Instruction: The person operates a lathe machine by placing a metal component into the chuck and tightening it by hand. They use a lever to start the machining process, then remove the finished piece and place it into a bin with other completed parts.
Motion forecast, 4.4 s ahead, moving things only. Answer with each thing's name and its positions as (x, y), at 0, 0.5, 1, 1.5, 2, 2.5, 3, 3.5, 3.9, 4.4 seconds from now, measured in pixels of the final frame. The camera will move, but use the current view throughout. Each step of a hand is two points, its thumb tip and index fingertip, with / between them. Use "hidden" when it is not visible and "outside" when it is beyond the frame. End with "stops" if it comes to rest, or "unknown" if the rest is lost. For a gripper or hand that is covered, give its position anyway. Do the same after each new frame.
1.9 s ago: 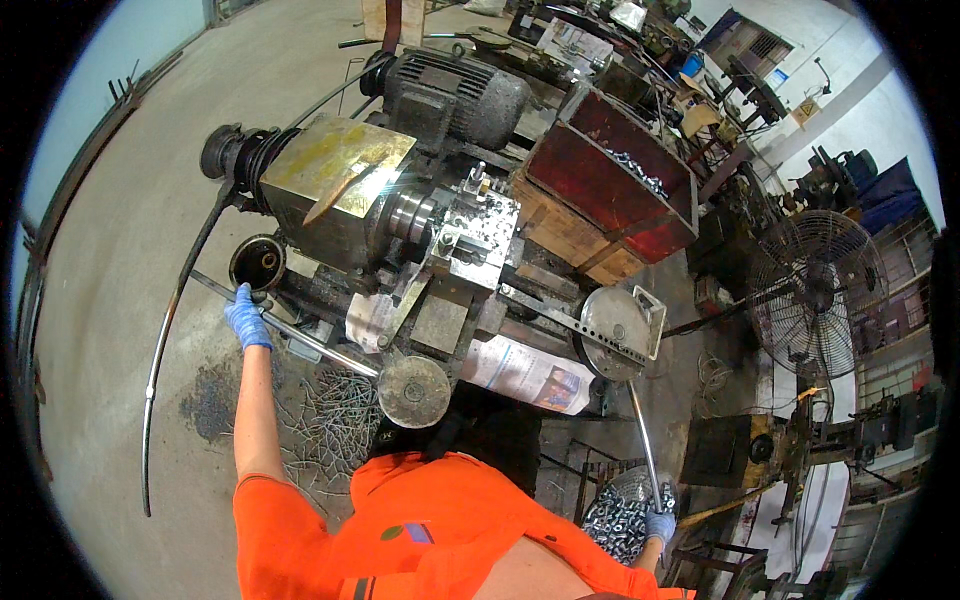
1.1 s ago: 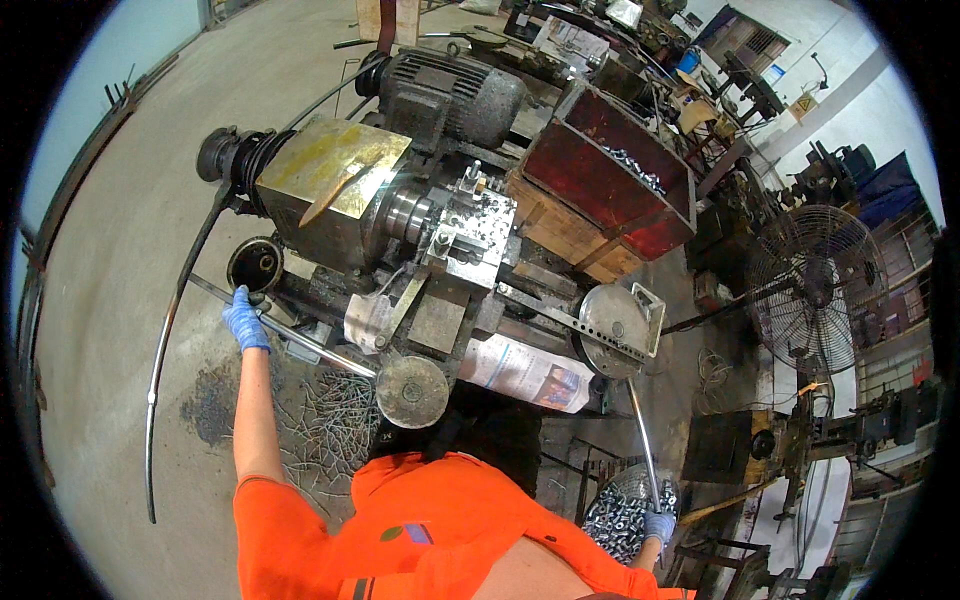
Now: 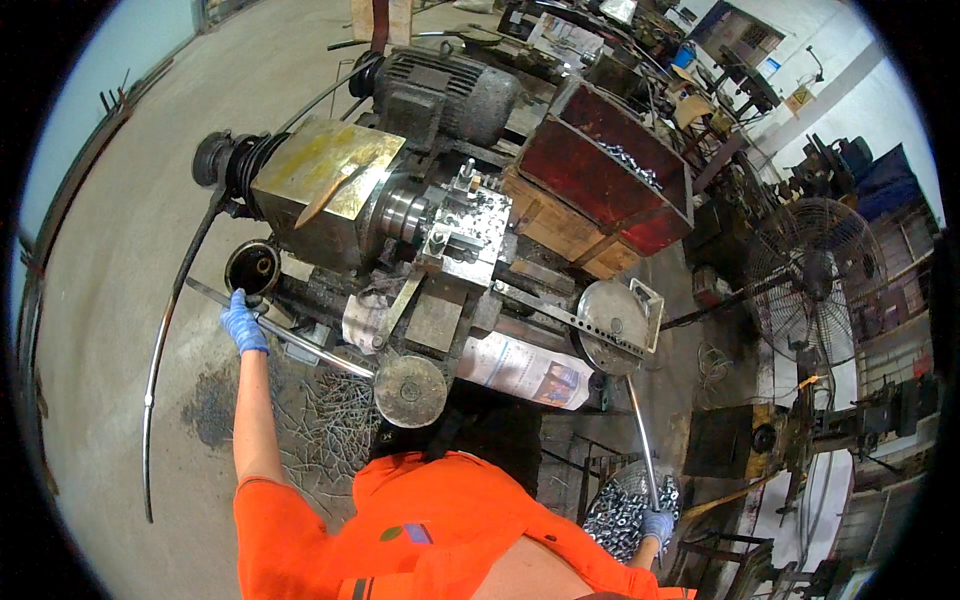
steel lever with large disc: (642, 435) (641, 434) (640, 435) (640, 435) (639, 436) (639, 432) (679, 370) (690, 364) stops
left hand: (240, 288)/(245, 292) (240, 287)/(248, 292) (239, 288)/(248, 290) (239, 289)/(244, 293) (237, 290)/(245, 294) (233, 290)/(242, 293) (244, 293)/(253, 298) (292, 346)/(286, 344) (307, 349)/(301, 350) (215, 333)/(210, 324)
right hand: (648, 510)/(660, 515) (646, 511)/(660, 515) (646, 509)/(661, 509) (644, 514)/(655, 519) (644, 510)/(654, 518) (637, 478)/(656, 479) (678, 374)/(697, 369) (633, 404)/(646, 403) (633, 372)/(638, 376) (433, 214)/(459, 213)

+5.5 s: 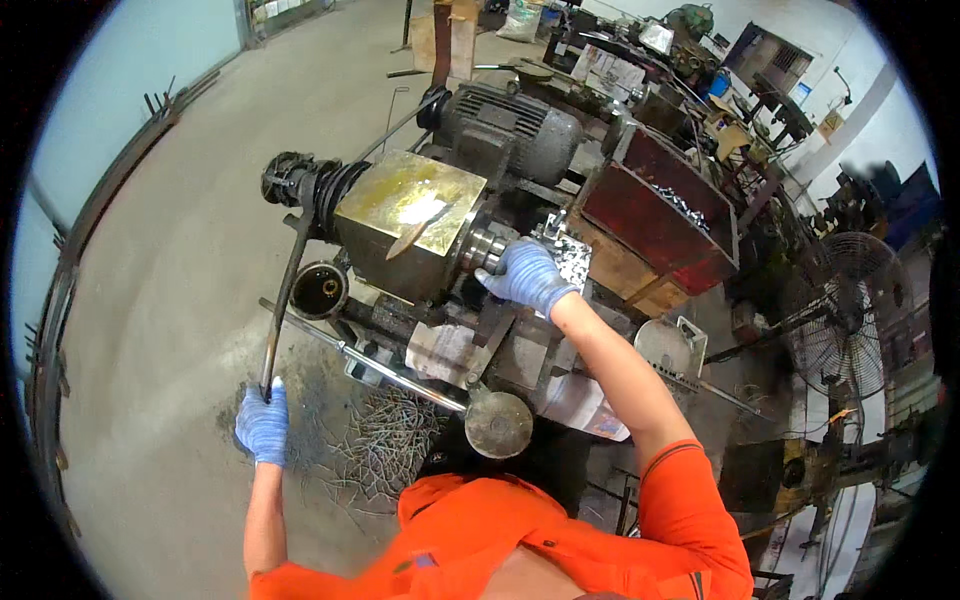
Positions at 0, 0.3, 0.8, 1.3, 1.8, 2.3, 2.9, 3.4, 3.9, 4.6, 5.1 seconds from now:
wooden-handled brush: (415, 232) (415, 232) (415, 232) (483, 254) (490, 284) (431, 205) (420, 218) stops
small shiny metal part: hidden hidden hidden hidden hidden hidden hidden (655, 501) (669, 479) (519, 380) (513, 381)
left hand: (273, 379)/(260, 396) (273, 383)/(257, 386) (368, 258)/(343, 219) (460, 284)/(459, 264) (472, 310)/(470, 293) (413, 238)/(403, 216) (339, 248)/(325, 223) (323, 266)/(309, 255) (380, 313)/(371, 318) (513, 379)/(523, 374) (502, 388)/(520, 374)
right hand: (479, 274)/(509, 273) (488, 269)/(516, 274) (658, 254)/(677, 232) (666, 415)/(673, 411) (666, 424)/(672, 418) (699, 460)/(704, 465) (672, 513)/(676, 523) (653, 502)/(656, 514) (666, 477)/(660, 486) (519, 433)/(530, 413) (510, 433)/(520, 413)

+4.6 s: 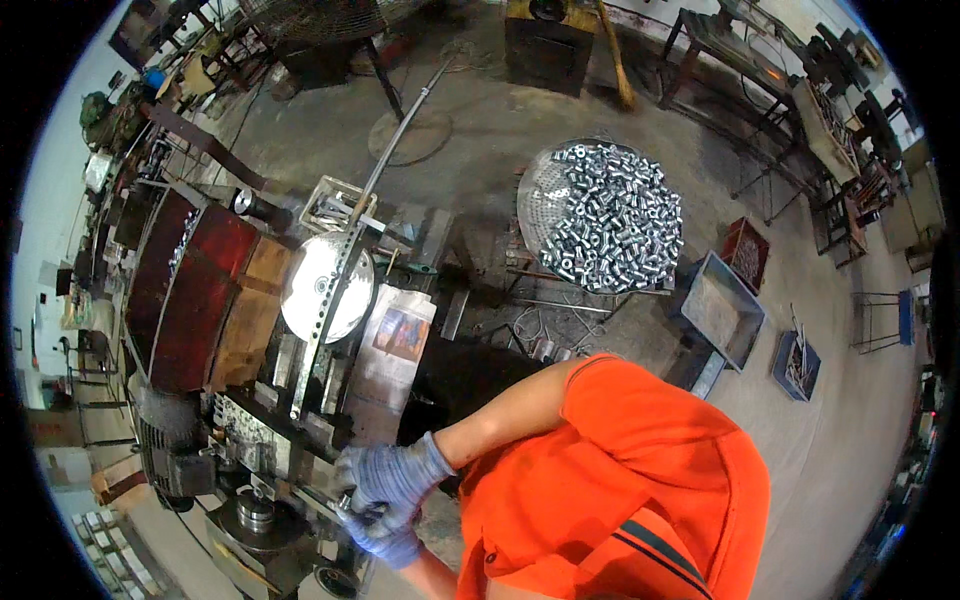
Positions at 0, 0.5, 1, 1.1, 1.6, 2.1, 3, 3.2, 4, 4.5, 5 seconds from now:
steel lever with large disc: (402, 129) (402, 129) (402, 129) (402, 129) (402, 129) (402, 129) (402, 129) (402, 129) (402, 129) (398, 143) (460, 173)
small shiny metal part: (343, 502) (344, 510) (341, 511) (342, 515) (359, 507) (266, 476) (262, 475) (260, 471) (266, 479) stops
left hand: (342, 513)/(345, 482) (351, 524)/(341, 493) (356, 514)/(338, 495) (342, 524)/(338, 498) (344, 530)/(351, 522) outside outside outside (405, 527)/(404, 534) (398, 580)/(396, 582) outside/(364, 596)
right hand: (381, 533)/(367, 507) (383, 535)/(367, 518) (382, 536)/(368, 518) (385, 542)/(371, 520) (384, 546)/(362, 525) (281, 509)/(270, 482) (283, 516)/(268, 484) (279, 517)/(267, 487) (284, 351)/(281, 336) (392, 167)/(387, 145) (473, 178)/(487, 163)

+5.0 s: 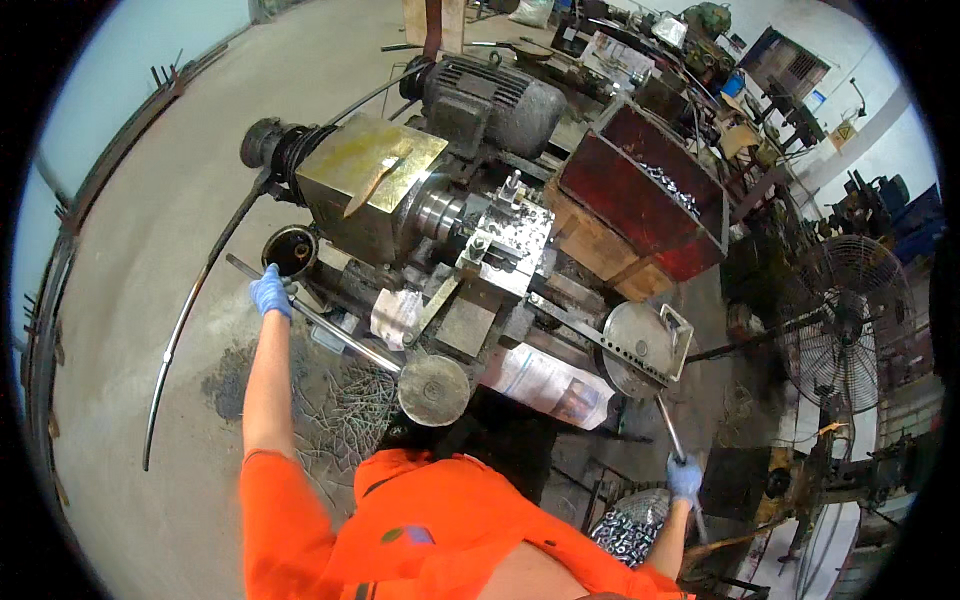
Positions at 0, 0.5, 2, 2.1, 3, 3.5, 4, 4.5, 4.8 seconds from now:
steel lever with large disc: (677, 444) (667, 460) (664, 459) stops
right hand: (675, 457)/(683, 466) (666, 528)/(676, 539) (661, 536)/(670, 543) (660, 537)/(670, 543) (658, 539)/(670, 545) (657, 541)/(665, 547) stops

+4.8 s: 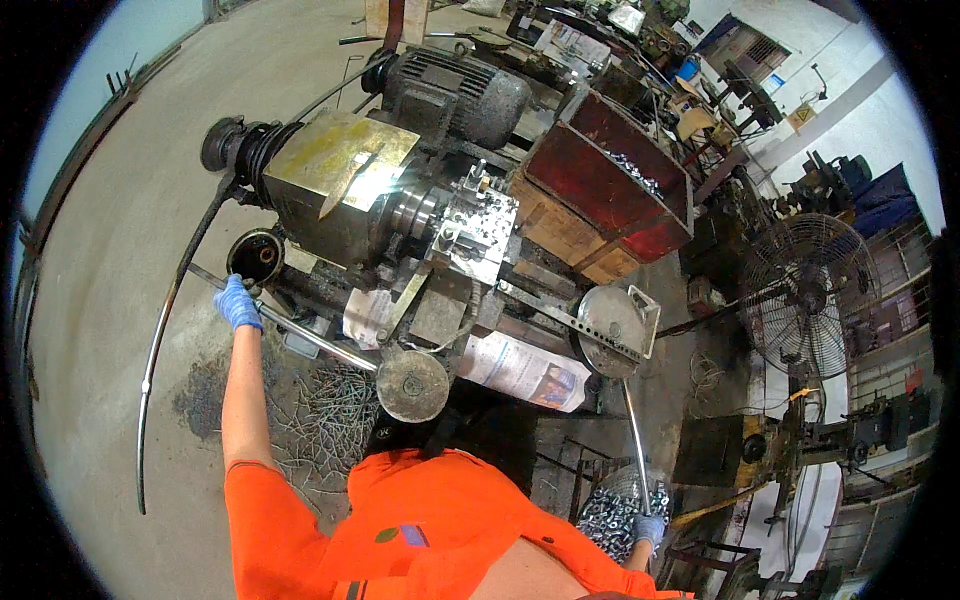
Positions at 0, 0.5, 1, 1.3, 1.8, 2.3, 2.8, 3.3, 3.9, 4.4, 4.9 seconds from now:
steel lever with large disc: (636, 436) (634, 437) (633, 442) (632, 442) (633, 443) (635, 443) (675, 400) (682, 346) stops
left hand: (236, 274)/(237, 275) (234, 270)/(236, 273) (234, 272)/(237, 275) (235, 273)/(239, 274) (233, 272)/(238, 275) (233, 271)/(238, 275) (233, 281)/(240, 285) (245, 316)/(246, 319) (310, 331)/(303, 333) (300, 338)/(294, 338) (300, 343)/(290, 340)
right hand: (639, 516)/(652, 520) (636, 519)/(649, 522) (635, 517)/(646, 524) (632, 519)/(643, 525) (633, 519)/(641, 528) (628, 503)/(644, 506) (664, 392)/(679, 391) (654, 344)/(661, 342) (491, 351)/(503, 331) (548, 475)/(559, 477) (558, 450)/(569, 448)

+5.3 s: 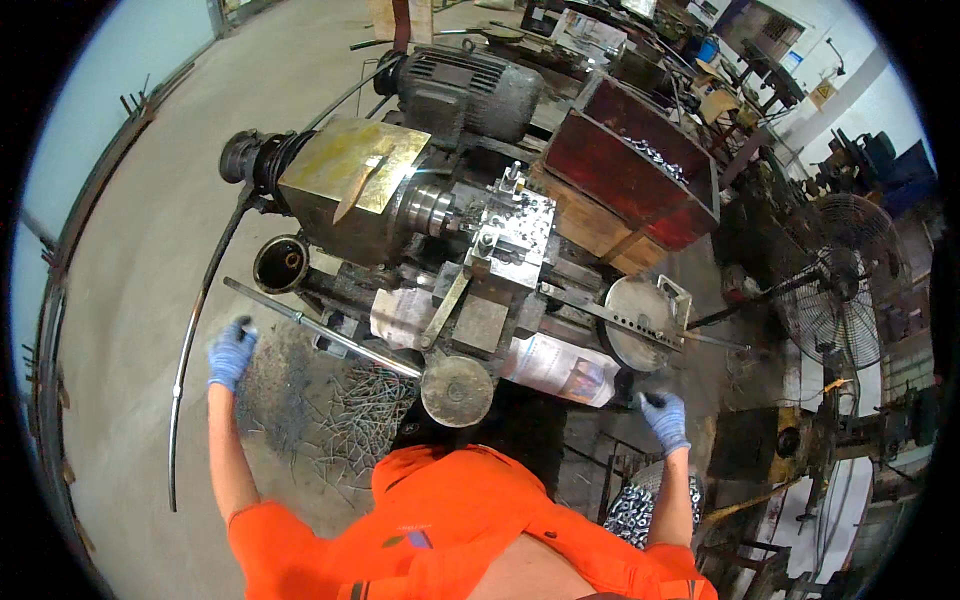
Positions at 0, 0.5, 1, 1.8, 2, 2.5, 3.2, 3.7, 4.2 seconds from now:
wooden-handled brush: (357, 187) (357, 187) (357, 187) (357, 187) (357, 187) (357, 187) (410, 205) (445, 237) (361, 163)
long curved metal lever: (194, 318) (195, 323) (200, 334) (233, 345) (232, 343) (227, 321) (227, 321) (227, 321) hidden
small shiny metal part: (454, 220) (454, 220) (454, 220) (457, 222) (458, 220) (555, 190) hidden hidden hidden
left hand: (254, 330)/(248, 320) (194, 352)/(182, 352) (202, 358)/(191, 362) (241, 374)/(231, 385) (245, 370)/(227, 374) (285, 268)/(269, 239) (396, 241)/(394, 217) (423, 272)/(425, 247) (354, 210)/(345, 180)
right hand: (640, 397)/(646, 396) (641, 334)/(646, 325) (576, 278)/(581, 261) (435, 243)/(465, 229) (436, 241)/(465, 227) (550, 193)/(568, 185) (606, 379)/(615, 368) (611, 388)/(619, 377) (646, 420)/(655, 418)

